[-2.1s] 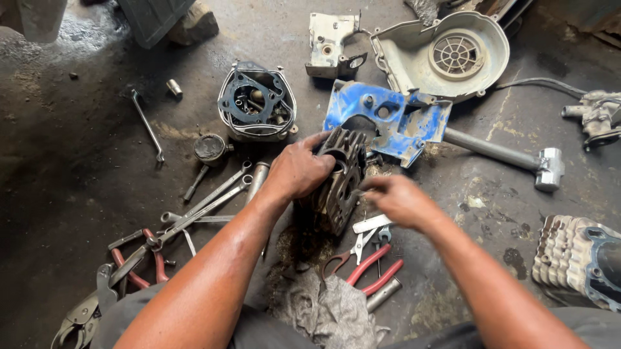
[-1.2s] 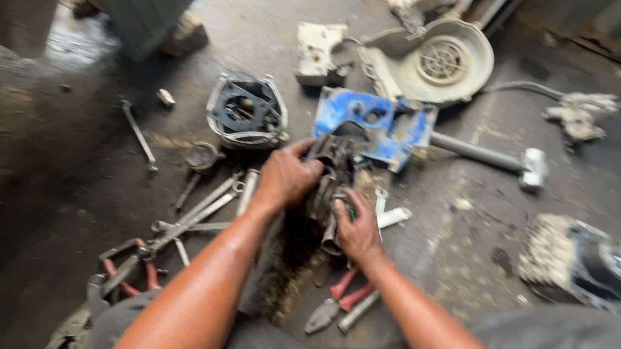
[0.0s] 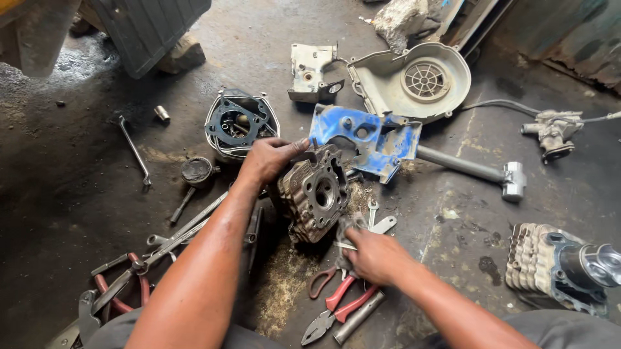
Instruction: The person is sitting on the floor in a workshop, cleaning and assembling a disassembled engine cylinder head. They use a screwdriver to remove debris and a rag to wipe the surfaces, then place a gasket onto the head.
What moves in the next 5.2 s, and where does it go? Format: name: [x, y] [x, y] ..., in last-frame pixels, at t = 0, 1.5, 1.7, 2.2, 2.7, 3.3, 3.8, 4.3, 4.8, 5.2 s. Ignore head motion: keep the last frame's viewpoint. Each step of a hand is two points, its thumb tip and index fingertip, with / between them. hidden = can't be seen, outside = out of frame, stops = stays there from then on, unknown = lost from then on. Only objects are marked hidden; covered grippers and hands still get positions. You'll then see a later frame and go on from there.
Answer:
finned metal cylinder head: [315, 194] [330, 235] [331, 237] [327, 236] [327, 236] [329, 240] [326, 241] [326, 240] [323, 247] [339, 226]
dirty gray rag: [349, 233] [352, 293] stops
small green-handled screwdriver: [349, 246] [367, 234] [364, 236] [351, 229] [349, 226] [356, 227] [348, 223] [348, 218] [380, 220] [404, 221]
left hand: [305, 146]/[296, 152] [340, 193]/[325, 187] [341, 192]/[328, 183] [337, 184]/[328, 195] [337, 187]/[327, 198] [334, 187]/[325, 195] [336, 189]/[327, 198] [334, 189]/[328, 195] [335, 189]/[328, 194] [311, 179]/[305, 199]
right hand: [344, 251]/[349, 238] [358, 230]/[354, 218] [357, 235]/[353, 223] [354, 235]/[351, 223] [351, 229]/[346, 219] [354, 229]/[348, 219] [347, 223]/[339, 214] [349, 223]/[340, 214] [330, 232]/[322, 226] [405, 225]/[395, 206]

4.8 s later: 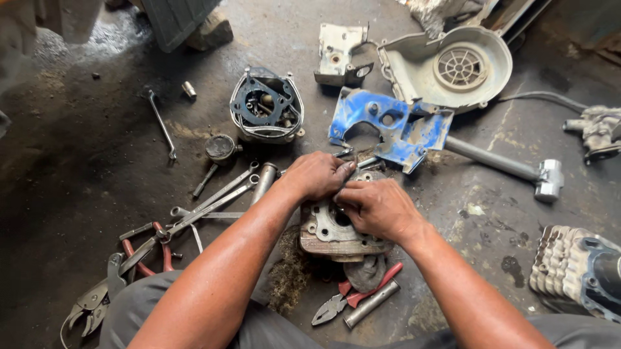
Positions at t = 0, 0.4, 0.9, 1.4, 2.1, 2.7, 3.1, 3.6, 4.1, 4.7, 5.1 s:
finned metal cylinder head: [336, 223] [353, 204] [349, 200] [337, 194] [342, 194] [336, 193] [335, 193] [333, 194] [345, 196] stops
small green-handled screwdriver: [397, 199] [421, 203] [446, 279] [446, 279] [404, 187] [381, 179] [375, 175] [368, 175] [370, 148] [350, 145] [355, 151]
red-handled combination pliers: [351, 297] [351, 297] [351, 297] [351, 297] [351, 297] [351, 297] [351, 297] [351, 297] [351, 297] [351, 297] [362, 284]
left hand: [352, 166]/[344, 171] [329, 154]/[320, 174] [324, 150]/[307, 175] [313, 156]/[294, 169] [329, 150]/[308, 147] [328, 150]/[305, 147] [328, 149]/[304, 146] [328, 150]/[305, 147] [366, 161]/[371, 134] [355, 156]/[357, 145] [355, 164]/[355, 148]
right hand: [344, 208]/[336, 202] [421, 208]/[412, 188] [410, 194]/[416, 198] [381, 194]/[385, 179] [407, 192]/[405, 183] [377, 177]/[393, 156] [367, 174]/[376, 153] [372, 173]/[375, 157] [365, 146]/[376, 118] [402, 264]/[398, 255] [354, 289]/[351, 282]

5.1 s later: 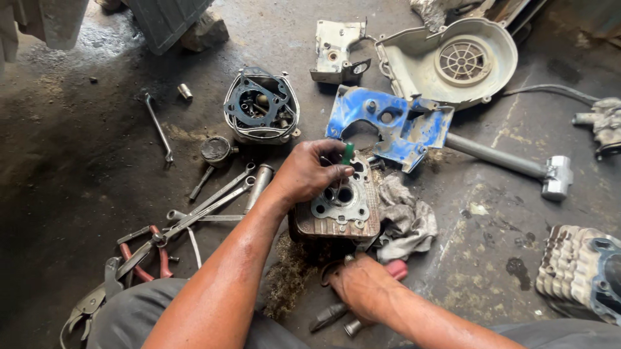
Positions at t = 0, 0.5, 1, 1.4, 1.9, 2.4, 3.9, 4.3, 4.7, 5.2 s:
small green-handled screwdriver: [346, 159] [346, 162] [359, 167] [344, 153] [354, 168] [333, 147] [348, 167] [348, 167] [347, 168] [353, 175]
red-handled combination pliers: [361, 294] [358, 300] [388, 172] [411, 148] [401, 153] [410, 151] [400, 165] [361, 201] [404, 166] [392, 176]
left hand: [348, 172]/[348, 154] [347, 176]/[353, 161] [348, 181]/[365, 165] [341, 162]/[353, 151] [331, 178]/[357, 158] [331, 157]/[341, 143] [350, 179]/[353, 162] [348, 187]/[357, 174] [350, 179]/[353, 162] [351, 186]/[357, 170]
right hand: [353, 298]/[350, 292] [385, 309]/[364, 288] [398, 197]/[389, 133] [417, 188]/[418, 117] [412, 190]/[409, 123] [417, 194]/[421, 124] [404, 205]/[412, 131] [376, 231]/[372, 164] [405, 203]/[421, 131] [390, 210]/[393, 146]

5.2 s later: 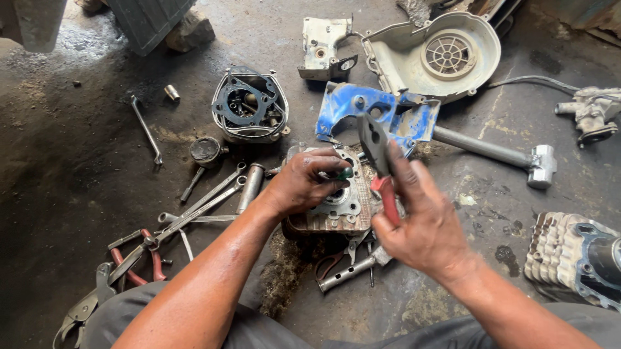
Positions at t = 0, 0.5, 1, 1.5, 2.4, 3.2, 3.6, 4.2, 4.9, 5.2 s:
finned metal cylinder head: [332, 206] [332, 206] [332, 206] [332, 206] [332, 206] [322, 198] [322, 199] [313, 200] [323, 200] [326, 195]
small green-handled screwdriver: [343, 174] [337, 162] [346, 168] [349, 172] [381, 187] [344, 189] [342, 186] [345, 183] [349, 178] [367, 155]
red-handled combination pliers: [381, 174] [391, 156] [375, 178] [378, 172] [335, 285] stops
left hand: [342, 185]/[348, 169] [340, 174]/[340, 157] [343, 178]/[354, 161] [333, 190]/[352, 170] [360, 187]/[352, 181] [325, 162]/[310, 147] stops
right hand: [381, 208]/[381, 145] [395, 197]/[404, 121] [384, 212]/[380, 139] [384, 212]/[372, 145] [365, 188]/[361, 188] [341, 187]/[343, 181] [341, 185]/[344, 177] [341, 197]/[325, 182] [334, 185]/[338, 163] [347, 161]/[355, 144]

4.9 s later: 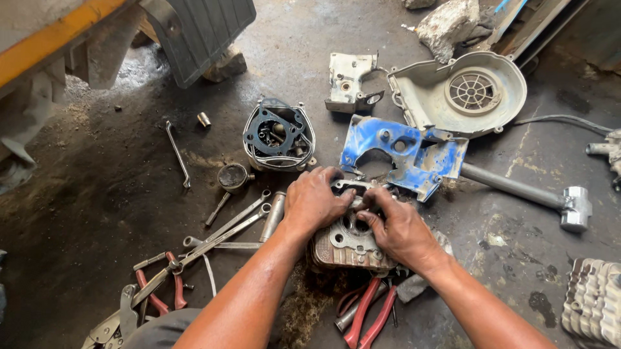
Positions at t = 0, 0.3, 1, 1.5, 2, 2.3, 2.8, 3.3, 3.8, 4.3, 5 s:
small green-handled screwdriver: [375, 209] [394, 187] [375, 202] [372, 211] [376, 211] [378, 204] [376, 206] [374, 207] [381, 207] [371, 210] [375, 204]
left hand: [355, 194]/[339, 177] [353, 191]/[337, 175] [353, 188]/[338, 171] [353, 190]/[337, 172] [353, 190]/[337, 175] [352, 187]/[337, 170] [353, 189]/[337, 172] [351, 190]/[337, 174] [351, 193]/[336, 177] [352, 195]/[335, 177] [359, 210]/[365, 200]
right hand: [359, 215]/[364, 193] [373, 192]/[382, 175] [365, 201]/[371, 191] [358, 211]/[369, 203] [362, 206]/[373, 200] [366, 199]/[375, 194] [364, 201]/[374, 195] [363, 205]/[371, 196] [363, 210]/[374, 195] [356, 212]/[360, 210] [372, 215]/[374, 203]

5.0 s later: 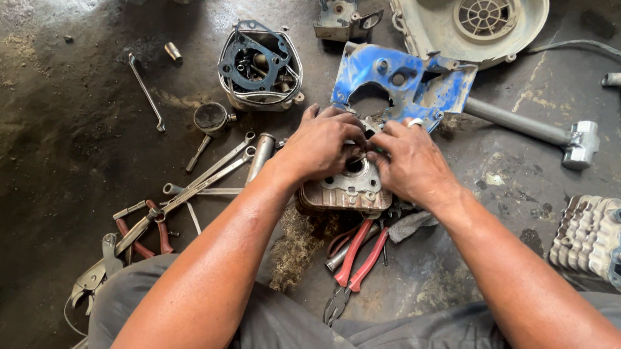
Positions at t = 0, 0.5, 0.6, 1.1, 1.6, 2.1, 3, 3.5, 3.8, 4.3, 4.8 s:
finned metal cylinder head: [347, 176] [348, 174] [347, 172] [347, 170] [346, 173] [346, 171] [339, 176] [349, 159] [347, 159] [346, 167] [350, 171]
small green-handled screwdriver: [373, 148] [391, 154] [379, 157] [378, 156] [377, 162] [375, 160] [359, 167] [379, 148] [370, 144] [371, 151] [386, 146]
left hand: [355, 154]/[361, 144] [338, 137]/[353, 134] [336, 130]/[352, 127] [335, 129]/[347, 125] [338, 130]/[348, 127] [338, 130]/[346, 128] [319, 130]/[301, 133] [310, 131]/[300, 133] [313, 131]/[306, 131] [315, 136]/[303, 141] [321, 149]/[316, 136]
right hand: [369, 160]/[371, 146] [378, 159]/[384, 153] [371, 161]/[381, 152] [368, 155]/[384, 154] [368, 162]/[383, 161] [367, 161]/[382, 159] [365, 172]/[376, 169] [379, 151]/[382, 140] [376, 147]/[382, 140] [374, 152]/[378, 142] [378, 155]/[380, 140]

